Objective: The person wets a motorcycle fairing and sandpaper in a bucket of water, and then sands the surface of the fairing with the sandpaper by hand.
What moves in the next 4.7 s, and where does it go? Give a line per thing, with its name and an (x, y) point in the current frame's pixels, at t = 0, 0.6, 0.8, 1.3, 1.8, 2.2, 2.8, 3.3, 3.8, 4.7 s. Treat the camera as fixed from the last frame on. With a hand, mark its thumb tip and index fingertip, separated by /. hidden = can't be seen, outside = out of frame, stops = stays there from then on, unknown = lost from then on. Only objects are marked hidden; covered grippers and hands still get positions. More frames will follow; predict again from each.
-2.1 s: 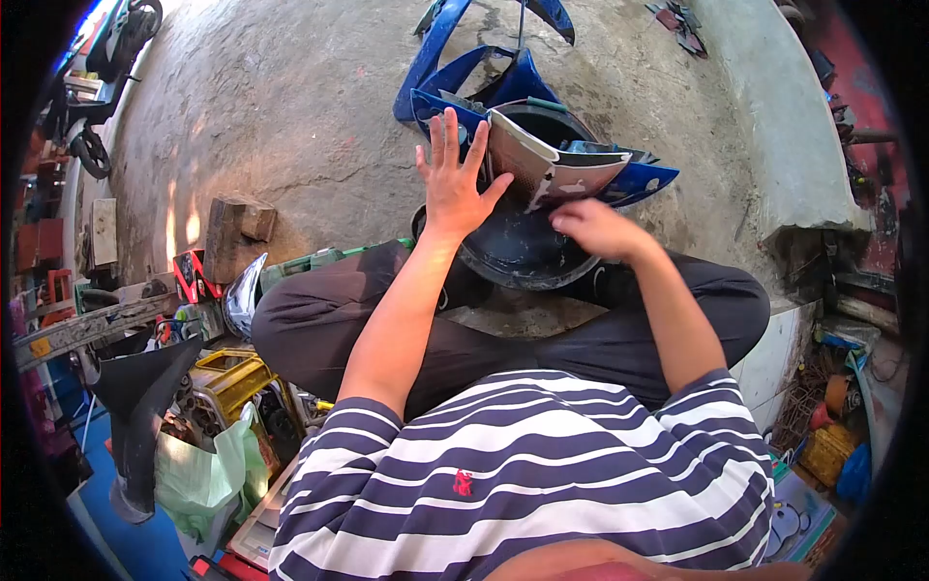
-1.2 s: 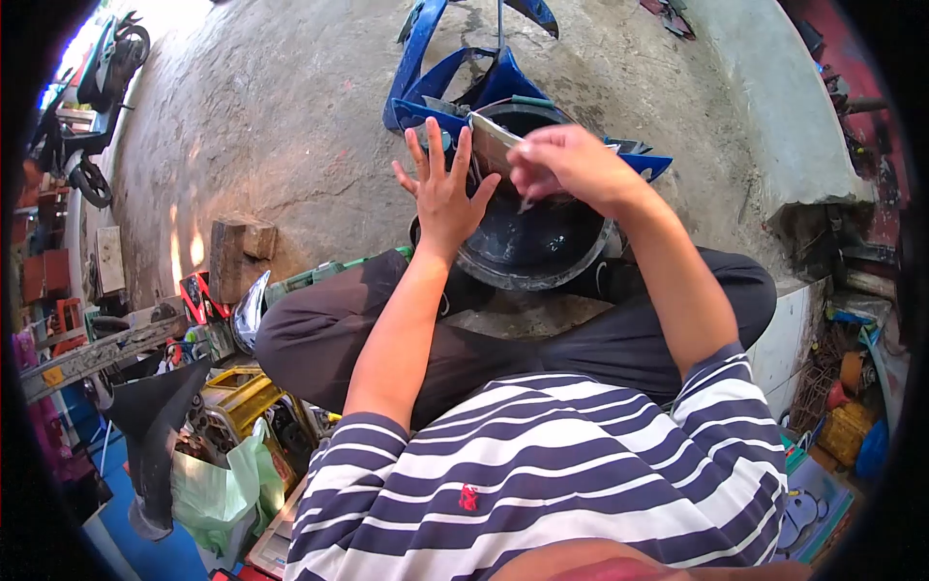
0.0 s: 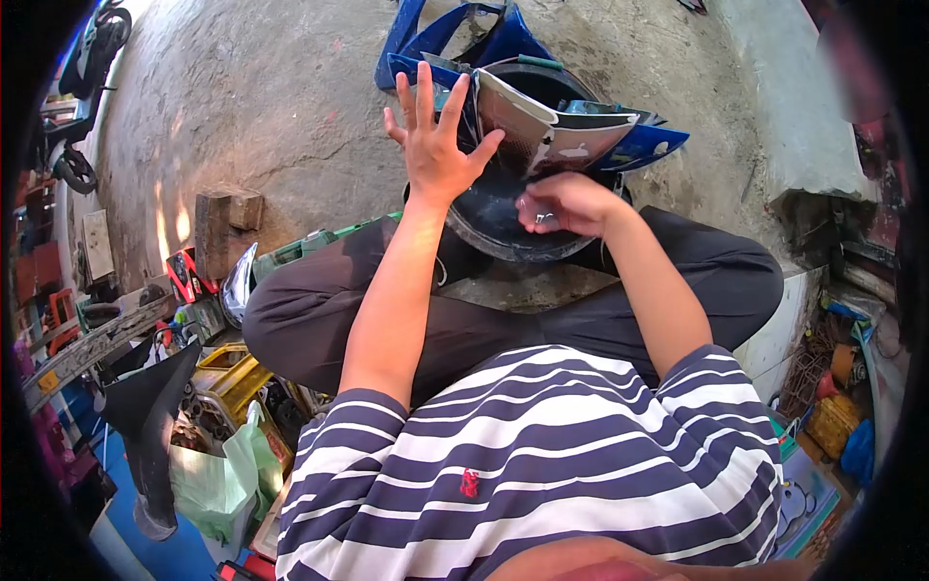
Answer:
blue and silver motorcycle fairing: (543, 137) (544, 134) (545, 137) (543, 141) (536, 144) (541, 140) (546, 134) (521, 123) (544, 144) (526, 127)
right hand: (528, 187)/(518, 204) (538, 173)/(532, 177) (543, 205)/(544, 200) (523, 184)/(509, 200) (528, 85)/(508, 86) (533, 208)/(534, 202) (529, 164)/(510, 181) (544, 122)/(523, 129) (527, 205)/(527, 205) (540, 91)/(511, 83)

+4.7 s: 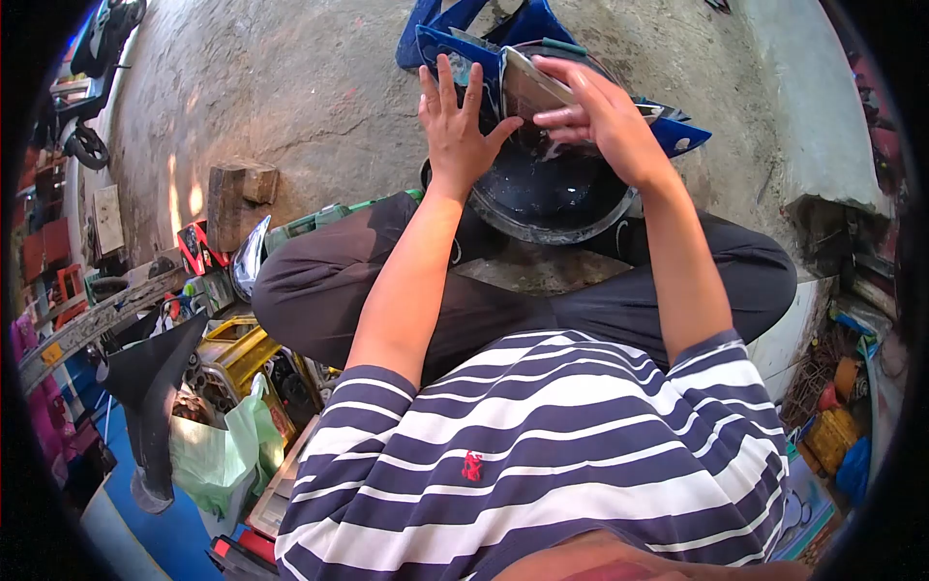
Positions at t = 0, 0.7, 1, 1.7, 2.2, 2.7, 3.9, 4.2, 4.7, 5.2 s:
blue and silver motorcycle fairing: (549, 107) (566, 126) (566, 125) (565, 123) (564, 127) (563, 132) (540, 112) (561, 124) (566, 123) (584, 86)
right hand: (566, 70)/(537, 62) (538, 191)/(535, 196) (544, 180)/(529, 196) (556, 165)/(551, 169) (532, 181)/(521, 192) (567, 43)/(537, 50) (583, 97)/(552, 106) (550, 64)/(539, 60) (598, 109)/(608, 97) (684, 77)/(667, 83)

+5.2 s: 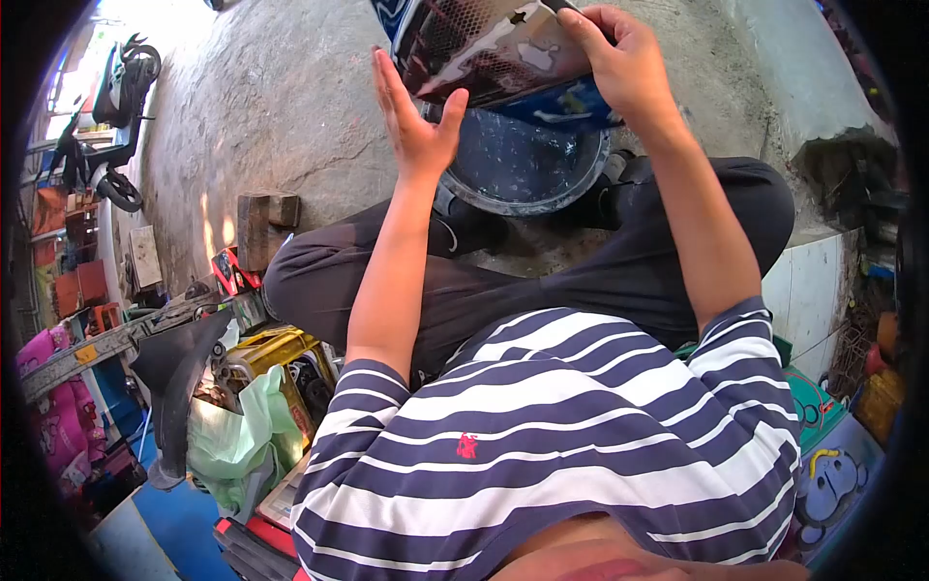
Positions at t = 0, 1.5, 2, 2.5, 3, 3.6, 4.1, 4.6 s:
blue and silver motorcycle fairing: (486, 51) (521, 74) (520, 72) (504, 69) (514, 50) (534, 47) (508, 55) (506, 104)
reddish-brown sandpaper piece: hidden (590, 89) (616, 69) (597, 66) (577, 91) (603, 82) (625, 68) (637, 99)
left hand: (470, 93)/(376, 50) (531, 110)/(515, 57) (534, 114)/(543, 81) (531, 111)/(453, 49) (509, 94)/(495, 20) (545, 76)/(530, 13) (496, 52)/(450, 9) (478, 108)/(451, 67)
right hand: (559, 12)/(559, 27) (594, 100)/(589, 114) (622, 78)/(627, 76) (598, 67)/(603, 60) (565, 88)/(573, 77) (596, 81)/(599, 67) (614, 69)/(618, 58) (626, 103)/(629, 86)

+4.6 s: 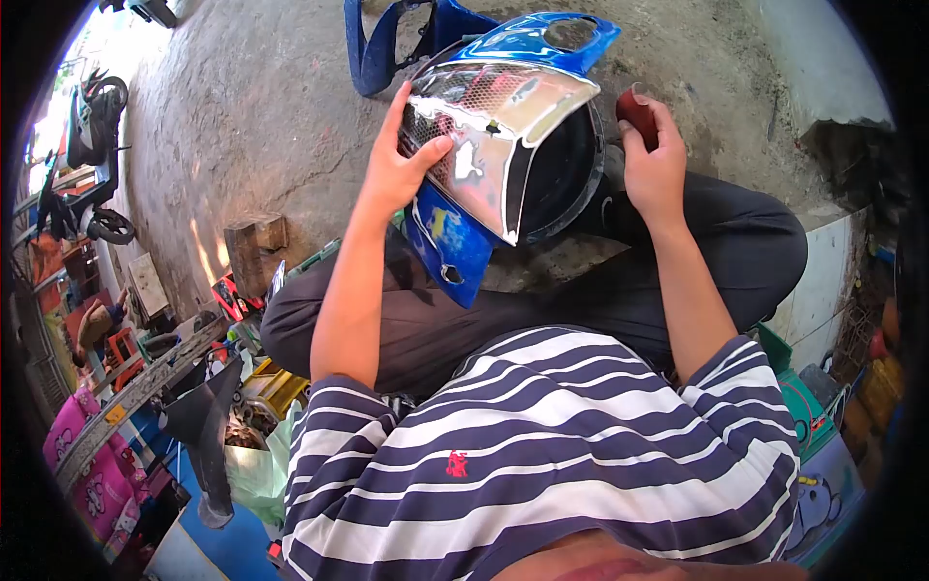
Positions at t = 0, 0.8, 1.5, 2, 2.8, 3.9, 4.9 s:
blue and silver motorcycle fairing: (479, 128) (539, 128) (567, 127) (580, 125) (528, 135) (527, 132) (543, 138)
reddish-brown sandpaper piece: (636, 116) (642, 90) (673, 94) (652, 114) (657, 86) (577, 155) (600, 172)
left hand: (446, 142)/(409, 89) (582, 174)/(541, 81) (605, 136)/(551, 69) (606, 125)/(536, 53) (560, 168)/(542, 89) (567, 190)/(554, 98) (573, 203)/(569, 106)
right hand: (623, 121)/(627, 98) (637, 103)/(626, 75) (673, 100)/(657, 69) (650, 119)/(633, 85) (649, 97)/(634, 75) (601, 148)/(591, 130) (619, 164)/(612, 147)

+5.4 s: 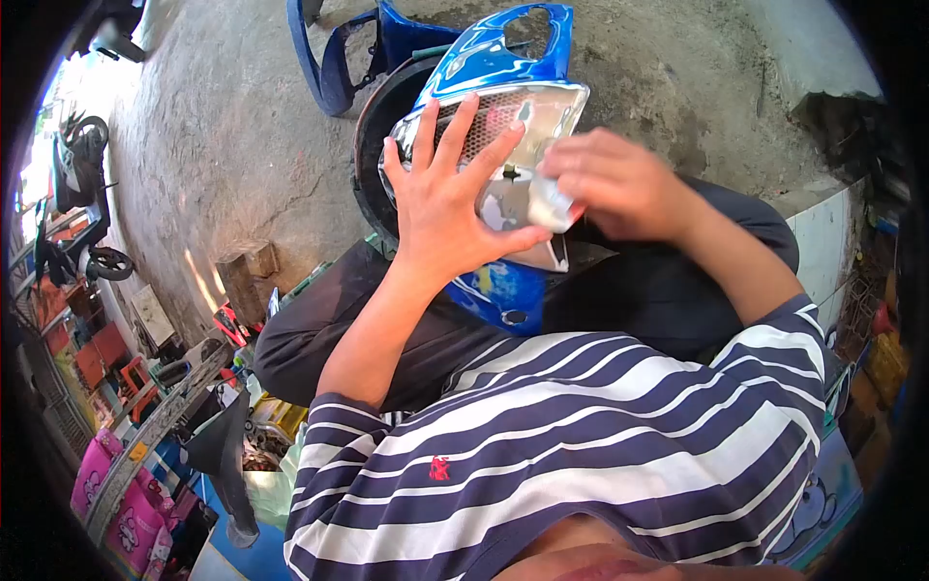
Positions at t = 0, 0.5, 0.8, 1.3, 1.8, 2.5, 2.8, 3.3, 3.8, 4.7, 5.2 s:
reddish-brown sandpaper piece: (552, 203) (551, 204) (556, 178) (557, 188) (557, 193) (554, 191) (552, 198) (568, 150) (575, 121) (547, 202) (562, 167)
right hand: (575, 199)/(562, 188) (580, 195)/(569, 198) (584, 168)/(572, 156) (576, 176)/(559, 168) (573, 186)/(559, 175) (576, 183)/(558, 171) (580, 186)/(562, 177) (588, 158)/(578, 147) (594, 141)/(580, 119) (574, 187)/(558, 187) (576, 172)/(571, 158)

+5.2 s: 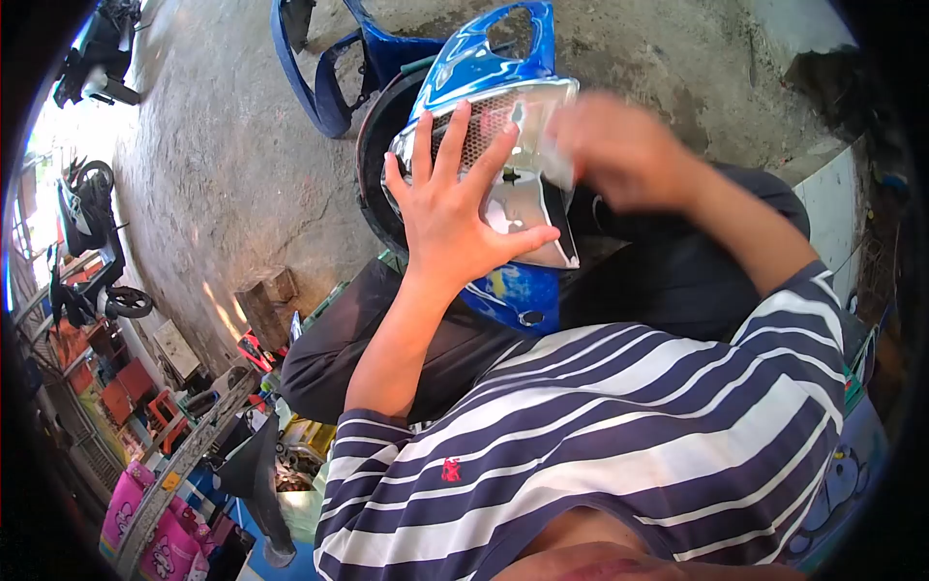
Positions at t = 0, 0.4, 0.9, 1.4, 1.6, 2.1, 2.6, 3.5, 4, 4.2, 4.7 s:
reddish-brown sandpaper piece: (559, 163) (562, 173) (553, 210) (552, 196) (570, 125) (571, 117) (575, 113) (576, 100) (582, 111) (575, 135) (575, 132)
right hand: (573, 166)/(566, 153) (582, 166)/(565, 156) (572, 205)/(559, 193) (576, 185)/(554, 182) (590, 143)/(574, 131) (585, 131)/(577, 115) (596, 118)/(579, 110) (589, 114)/(574, 96) (590, 114)/(570, 97) (585, 134)/(564, 122) (585, 133)/(561, 118)

